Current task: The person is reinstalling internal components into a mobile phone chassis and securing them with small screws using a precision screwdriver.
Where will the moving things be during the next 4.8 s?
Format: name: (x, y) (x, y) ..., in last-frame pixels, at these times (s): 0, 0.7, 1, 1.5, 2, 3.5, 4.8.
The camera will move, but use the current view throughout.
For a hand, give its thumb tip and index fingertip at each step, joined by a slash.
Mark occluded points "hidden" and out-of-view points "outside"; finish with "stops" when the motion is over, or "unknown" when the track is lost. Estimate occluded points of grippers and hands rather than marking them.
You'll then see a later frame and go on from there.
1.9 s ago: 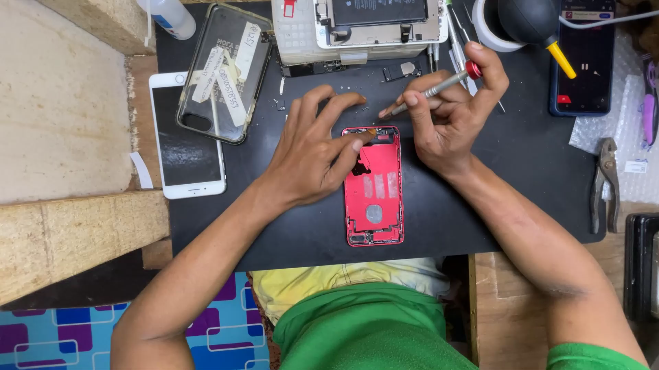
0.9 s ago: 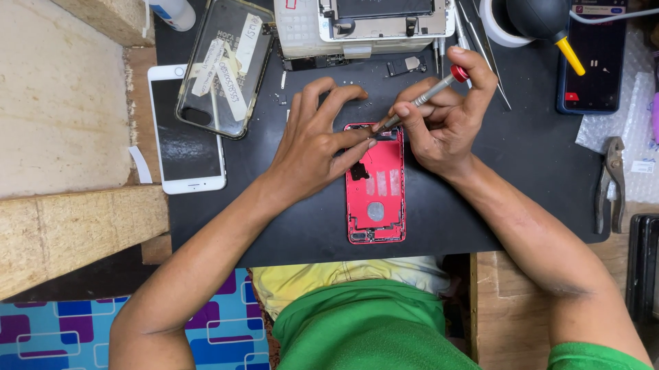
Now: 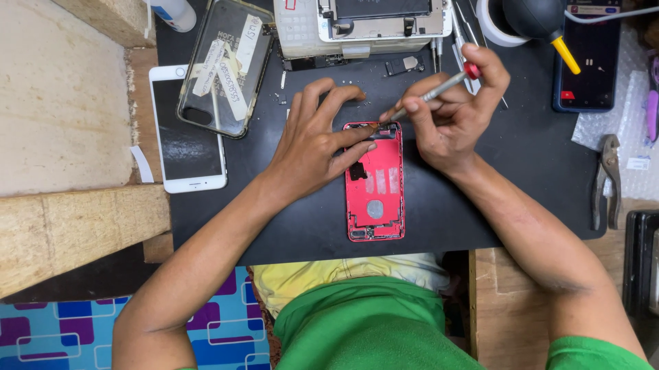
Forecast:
red phone chassis: (374, 182) (374, 186) (375, 186) (376, 186) (391, 176) (396, 167) (391, 168)
silver precision screwdriver with red cap: (430, 95) (497, 117) (482, 180) (426, 253) (459, 227) (414, 158) (410, 159)
left hand: (374, 142)/(371, 133) (356, 149)/(370, 133) (356, 151)/(369, 141) (357, 155)/(367, 142) (363, 155)/(366, 135) (374, 151)/(372, 130) (371, 153)/(370, 133)
right hand: (408, 98)/(463, 57) (496, 104)/(546, 107) (496, 181)/(525, 180) (439, 253)/(443, 254) (474, 229)/(476, 229) (404, 151)/(406, 147) (397, 150)/(398, 145)

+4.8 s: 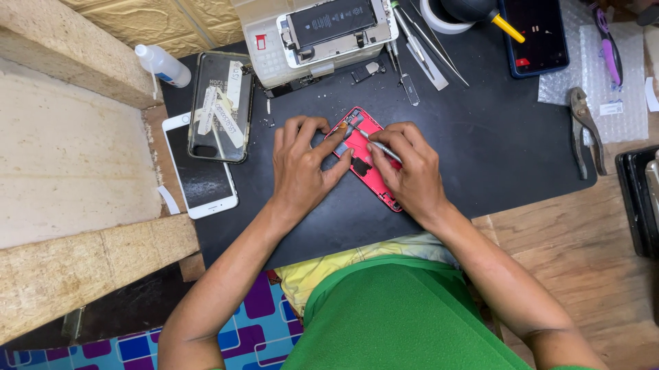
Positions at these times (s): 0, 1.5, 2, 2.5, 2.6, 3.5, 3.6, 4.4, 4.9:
silver precision screwdriver with red cap: (383, 148) (382, 145) (382, 146) (401, 151) (403, 151) (365, 101) (366, 101) (407, 163) (415, 159)
right hand: (370, 143)/(370, 138) (368, 141)/(371, 136) (368, 141)/(371, 137) (387, 144)/(389, 141) (387, 140)/(387, 136) (351, 118)/(351, 107) (351, 119)/(351, 108) (392, 156)/(385, 153) (399, 151)/(395, 148)

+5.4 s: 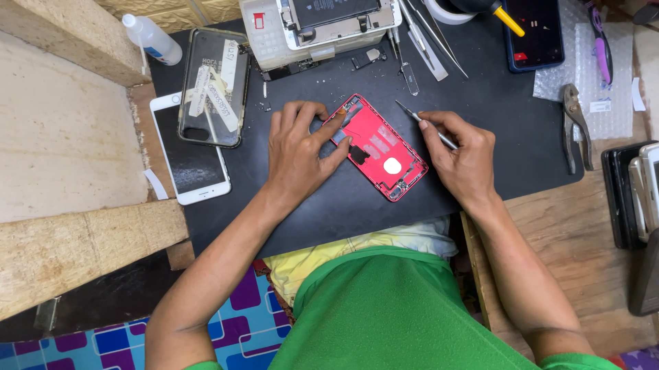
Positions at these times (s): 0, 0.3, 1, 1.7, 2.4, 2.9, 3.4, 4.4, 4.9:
silver precision screwdriver with red cap: (430, 127) (431, 128) (389, 134) (384, 134) stops
right hand: (425, 120)/(419, 118) (425, 121)/(419, 120) (373, 127)/(374, 123) (370, 127)/(371, 123) (366, 127)/(367, 123) (365, 127)/(368, 122) (364, 127)/(369, 122) (365, 122)/(373, 127) (362, 125)/(374, 128)

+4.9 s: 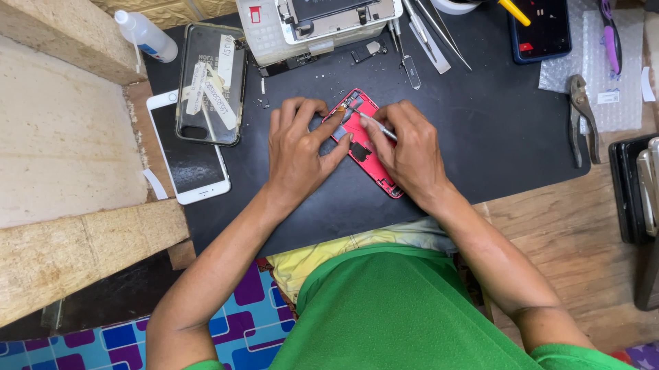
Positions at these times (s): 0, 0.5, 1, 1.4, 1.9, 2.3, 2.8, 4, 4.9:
red phone chassis: (371, 143) (376, 143) (371, 157) (368, 159) stops
silver precision screwdriver with red cap: (382, 127) (416, 116) (423, 154) (470, 147) (453, 131) (422, 56) (373, 44) (369, 46) (373, 81)
left hand: (350, 134)/(345, 116) (349, 134)/(343, 114) (344, 137)/(342, 119) (346, 137)/(343, 120) (346, 139)/(341, 122) (344, 138)/(339, 118) (346, 134)/(332, 111) (345, 136)/(331, 112) (342, 134)/(332, 119)
right hand: (363, 120)/(376, 123) (407, 113)/(414, 121) (419, 154)/(414, 156) (454, 149)/(461, 148) (430, 140)/(441, 131) (402, 63)/(452, 17) (366, 48)/(392, 16) (363, 45)/(388, 13) (364, 88)/(391, 50)

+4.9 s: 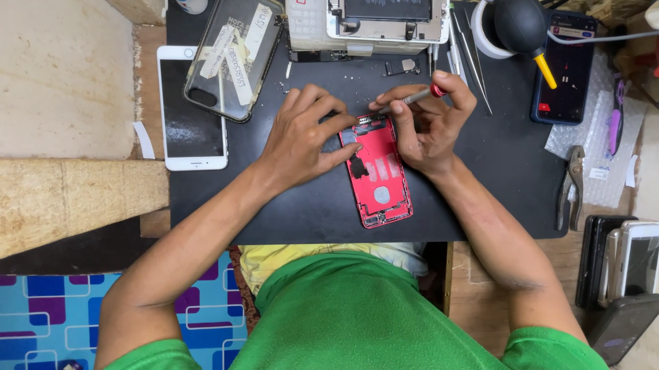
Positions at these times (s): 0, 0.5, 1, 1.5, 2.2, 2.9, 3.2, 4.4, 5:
silver precision screwdriver with red cap: (409, 100) (407, 101) (405, 101) (405, 102) (386, 100) (386, 104) (387, 104) (405, 73) (413, 63)
right hand: (396, 103)/(438, 74) (396, 104)/(431, 77) (393, 104)/(428, 78) (394, 105)/(429, 78) (374, 103)/(399, 76) (372, 104)/(397, 84) (376, 105)/(398, 81) (395, 78)/(439, 47) (404, 68)/(453, 28)

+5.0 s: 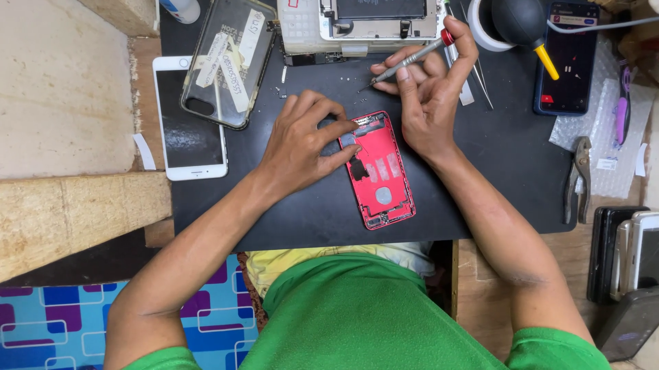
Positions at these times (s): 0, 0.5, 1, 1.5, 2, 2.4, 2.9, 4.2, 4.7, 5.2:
silver precision screwdriver with red cap: (408, 62) (408, 64) (409, 91) (388, 109) (385, 108) (383, 108) (370, 113) (386, 112) stops
left hand: (362, 146)/(354, 125) (361, 145)/(355, 126) (359, 145)/(347, 124) (355, 146)/(342, 130) stops
right hand: (399, 67)/(447, 25) (401, 67)/(447, 27) (400, 99)/(448, 63) (383, 116)/(418, 78) (379, 116)/(410, 82) (377, 116)/(406, 81) (360, 116)/(374, 94) (375, 116)/(413, 87) (370, 118)/(405, 93) (368, 119)/(403, 93)

